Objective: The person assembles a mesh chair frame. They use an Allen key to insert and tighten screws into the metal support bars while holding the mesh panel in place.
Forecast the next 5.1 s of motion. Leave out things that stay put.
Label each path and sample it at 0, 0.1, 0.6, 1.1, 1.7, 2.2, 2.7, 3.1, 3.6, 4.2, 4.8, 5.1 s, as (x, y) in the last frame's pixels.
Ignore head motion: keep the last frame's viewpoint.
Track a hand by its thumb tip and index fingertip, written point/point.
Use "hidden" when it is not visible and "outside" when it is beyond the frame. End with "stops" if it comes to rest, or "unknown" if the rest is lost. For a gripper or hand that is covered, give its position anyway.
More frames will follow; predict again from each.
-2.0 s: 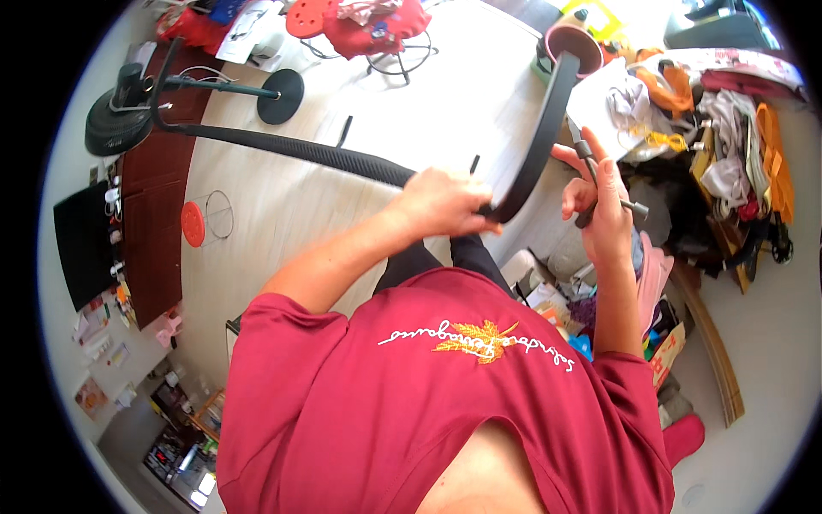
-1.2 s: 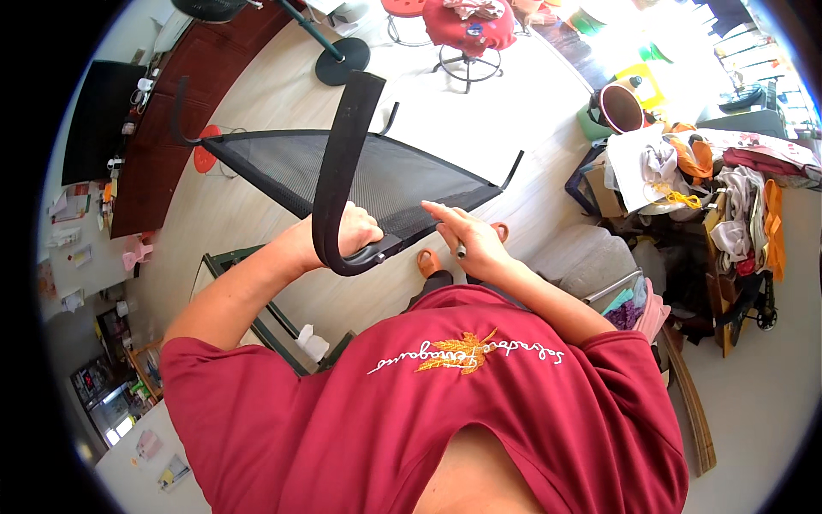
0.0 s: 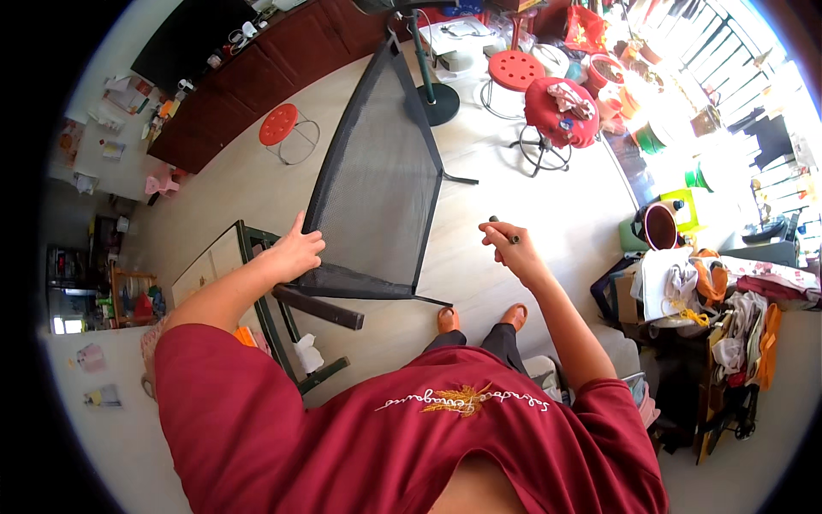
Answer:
black metal chair frame with mesh panel: (376, 193) (376, 192) (377, 172) (389, 152) (405, 139) (404, 106) (400, 94) (431, 110) (422, 82) (421, 77) (424, 88) (425, 89)
Y-shaped socket wrench: (503, 233) (497, 219) (467, 16) (410, 17) (399, 17) (495, 20) (492, 70) (538, 103) (514, 82) (516, 92) stops
left hand: (305, 265)/(306, 265) (303, 272)/(303, 269) (310, 290)/(311, 284) (334, 299)/(333, 297) (378, 303)/(376, 301) (313, 163)/(304, 169) (469, 75)/(458, 65) (483, 93)/(479, 87) (481, 92)/(478, 85) (478, 99)/(480, 87) (482, 112)/(480, 99) (486, 112)/(483, 98)
right hand: (488, 230)/(482, 230) (481, 217)/(475, 218) (458, 10)/outside (400, 17)/(398, 16) (394, 19)/(395, 13) (478, 26)/(486, 27) (475, 70)/(487, 74) (523, 88)/(518, 87) (506, 83)/(506, 80) (505, 92)/(505, 87) (508, 97)/(507, 98) (507, 96)/(506, 97)

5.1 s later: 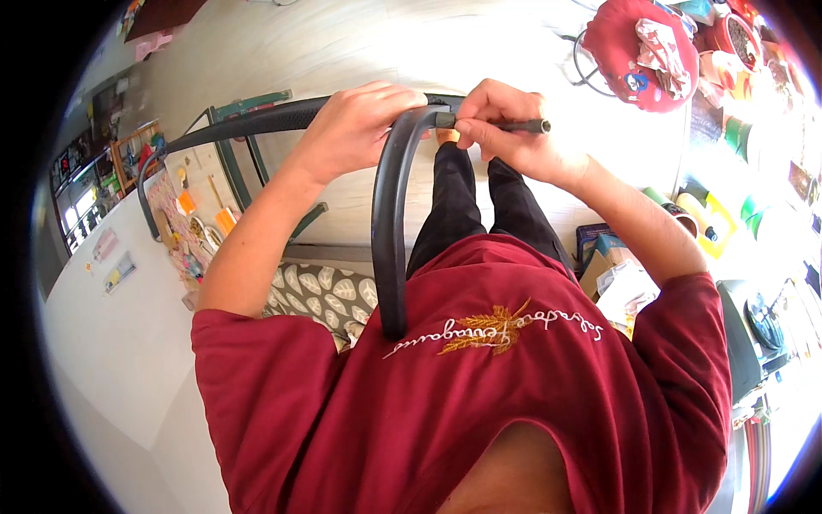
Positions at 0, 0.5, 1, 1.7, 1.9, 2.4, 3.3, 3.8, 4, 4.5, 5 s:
black metal chair frame with mesh panel: (295, 116) (293, 124) (304, 125) (307, 124) (298, 125) (288, 123) (311, 127) (309, 129) (308, 130) (309, 127) (316, 121)
Y-shaped socket wrench: (498, 125) (501, 134) (506, 139) (505, 141) (503, 142) (505, 143) (504, 145) (501, 143) (502, 151) (500, 150) (500, 164)
left hand: (419, 136)/(424, 105) (436, 140)/(456, 98) (452, 148)/(454, 119) (447, 147)/(451, 117) (421, 128)/(438, 84) (401, 125)/(397, 109) (460, 151)/(451, 126) (448, 144)/(443, 125) (444, 150)/(453, 118) (440, 146)/(452, 100) (446, 146)/(450, 131)
right hand: (463, 128)/(466, 122) (471, 115)/(475, 123) (474, 116)/(465, 125) (494, 163)/(484, 120) (483, 167)/(497, 129) (471, 138)/(501, 140) (479, 123)/(474, 145) (521, 154)/(484, 139) (490, 170)/(465, 142) (472, 164)/(491, 139) (474, 147)/(488, 164)

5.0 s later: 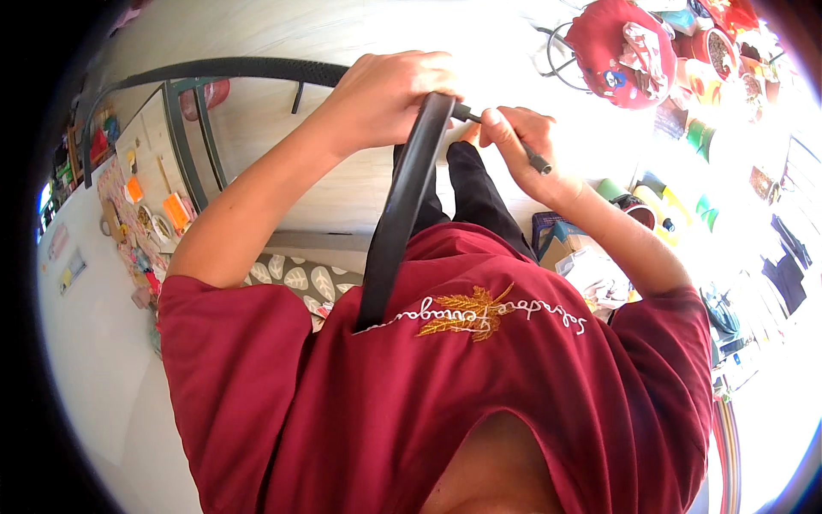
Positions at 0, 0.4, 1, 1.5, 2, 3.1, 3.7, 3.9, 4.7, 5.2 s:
black metal chair frame with mesh panel: (302, 71) (249, 116) (242, 155) (244, 149) (252, 138) (266, 144) (256, 160) (263, 152) (265, 150) (263, 159)
Y-shaped socket wrench: (507, 136) (465, 157) (446, 221) (449, 224) (451, 211) (443, 231) (450, 214) (458, 204) (457, 193) (454, 209)
left hand: (448, 112)/(456, 96) (397, 154)/(405, 127) (371, 186)/(345, 171) (374, 185)/(347, 169) (364, 178)/(350, 165) (355, 223)/(364, 185) (401, 223)/(402, 187) (401, 213)/(404, 184) (403, 196)/(407, 172) (402, 211)/(404, 186)
right hand: (484, 115)/(489, 136) (416, 143)/(444, 139) (421, 212)/(439, 209) (421, 215)/(437, 206) (419, 203)/(441, 196) (407, 230)/(424, 239) (408, 210)/(414, 228) (410, 202)/(422, 212) (460, 167)/(439, 190) (465, 182)/(443, 197)

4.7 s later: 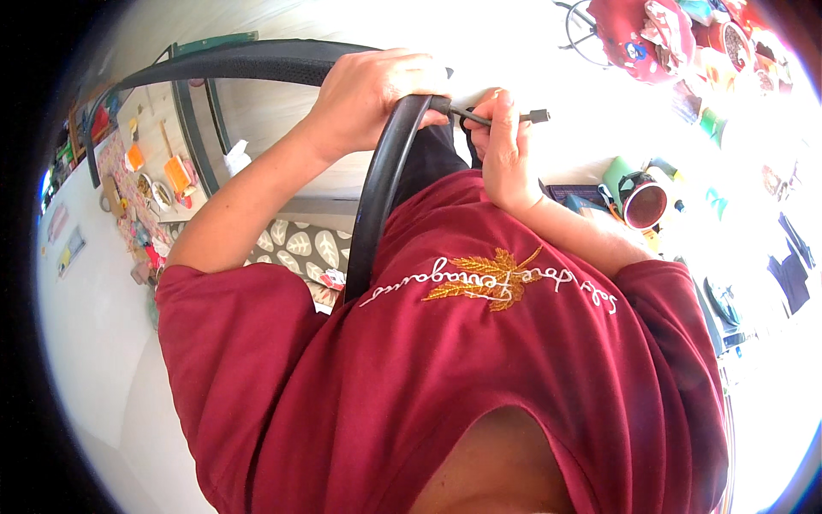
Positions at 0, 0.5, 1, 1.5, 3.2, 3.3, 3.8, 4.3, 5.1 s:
black metal chair frame with mesh panel: (289, 60) (284, 72) (282, 64) (279, 45) (277, 61) (270, 70) (264, 97) (275, 106) (279, 87)
Y-shaped socket wrench: (492, 122) (488, 138) (495, 128) (497, 113) (508, 124) (505, 131) (486, 151) (470, 158) (474, 154)
left hand: (436, 119)/(443, 91) (434, 135)/(438, 107) (450, 106)/(449, 82) (453, 91)/(451, 69) (449, 119)/(451, 81) (444, 126)/(446, 91) (436, 151)/(435, 124) (427, 155)/(429, 135) (434, 124)/(436, 105)
right hand: (498, 94)/(472, 121) (503, 107)/(475, 129) (479, 123)/(442, 90) (465, 142)/(453, 70) (529, 87)/(495, 125) (524, 97)/(492, 138) (519, 115)/(466, 144) (482, 132)/(448, 171) (441, 178)/(456, 112)

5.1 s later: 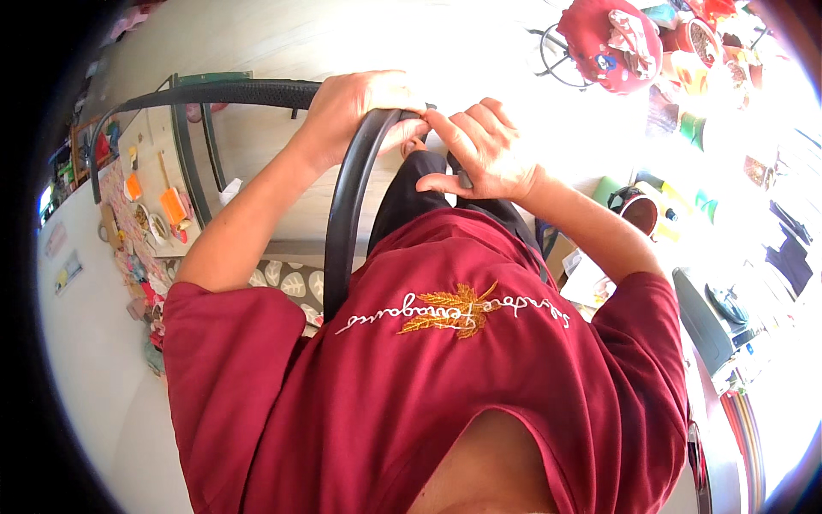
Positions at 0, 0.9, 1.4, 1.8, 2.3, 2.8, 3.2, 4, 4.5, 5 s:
black metal chair frame with mesh panel: (272, 93) (277, 93) (275, 91) (270, 94) (241, 100) (241, 105) (254, 104) (295, 110) (291, 120) (291, 120)
Y-shaped socket wrench: (456, 154) (456, 167) (467, 147) (458, 163) (447, 161) (436, 170) (440, 172) (443, 183) (427, 197) (446, 181)
left hand: (416, 128)/(416, 110) (413, 142)/(413, 129) (421, 155)/(418, 127) (395, 151)/(393, 109) (361, 138)/(349, 119) (369, 154)/(372, 116) (373, 154)/(366, 124) (383, 194)/(367, 154) (448, 212)/(455, 259) (471, 202)/(479, 246)
right hand: (426, 183)/(435, 113) (441, 155)/(433, 144) (449, 143)/(436, 142) (438, 158)/(448, 153) (428, 161)/(447, 153) (416, 160)/(426, 150) (415, 158)/(426, 148) (411, 179)/(429, 165) (417, 192)/(416, 174) (415, 175)/(438, 163)

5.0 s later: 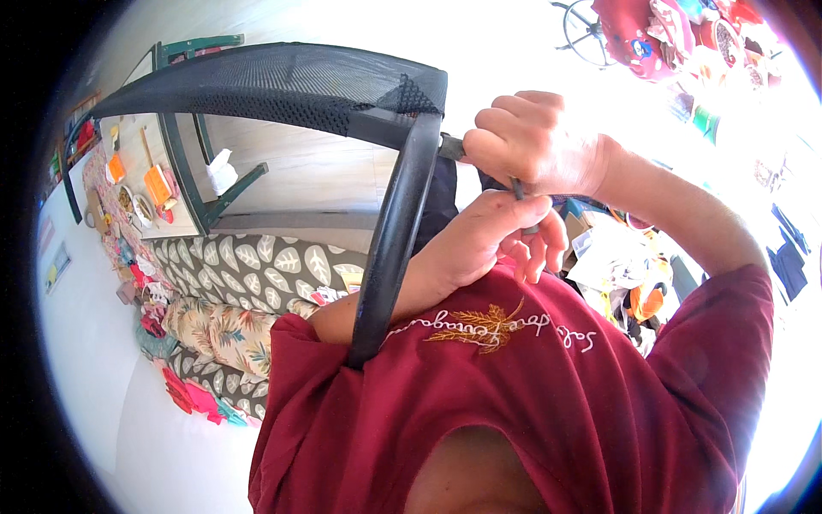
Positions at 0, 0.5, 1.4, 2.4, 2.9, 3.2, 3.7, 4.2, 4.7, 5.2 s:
black metal chair frame with mesh panel: (293, 87) (293, 87) (293, 87) (293, 87) (282, 69) (278, 75) (282, 135) (282, 173) (285, 197) (366, 141)
Y-shaped socket wrench: (510, 173) (516, 158) (500, 143) (500, 141) (562, 149) (544, 173) (508, 158) (452, 195) (424, 196) (491, 142)
left hand: (542, 203)/(545, 256) (527, 205)/(550, 227) (609, 214)/(599, 203) (605, 197)/(605, 190) (336, 94)/(355, 75) (334, 93)/(357, 82) (299, 222)/(312, 210) (309, 283)/(305, 263) (292, 368)/(283, 335) (305, 322)/(310, 302)
right hand: (466, 159)/(501, 149) (469, 157)/(487, 131) (470, 162)/(500, 142) (467, 150)/(494, 132) (539, 144)/(549, 139) (527, 164)/(532, 164) (502, 154)/(485, 151) (438, 181)/(431, 184) (409, 154)/(412, 163) (449, 120)/(451, 130)

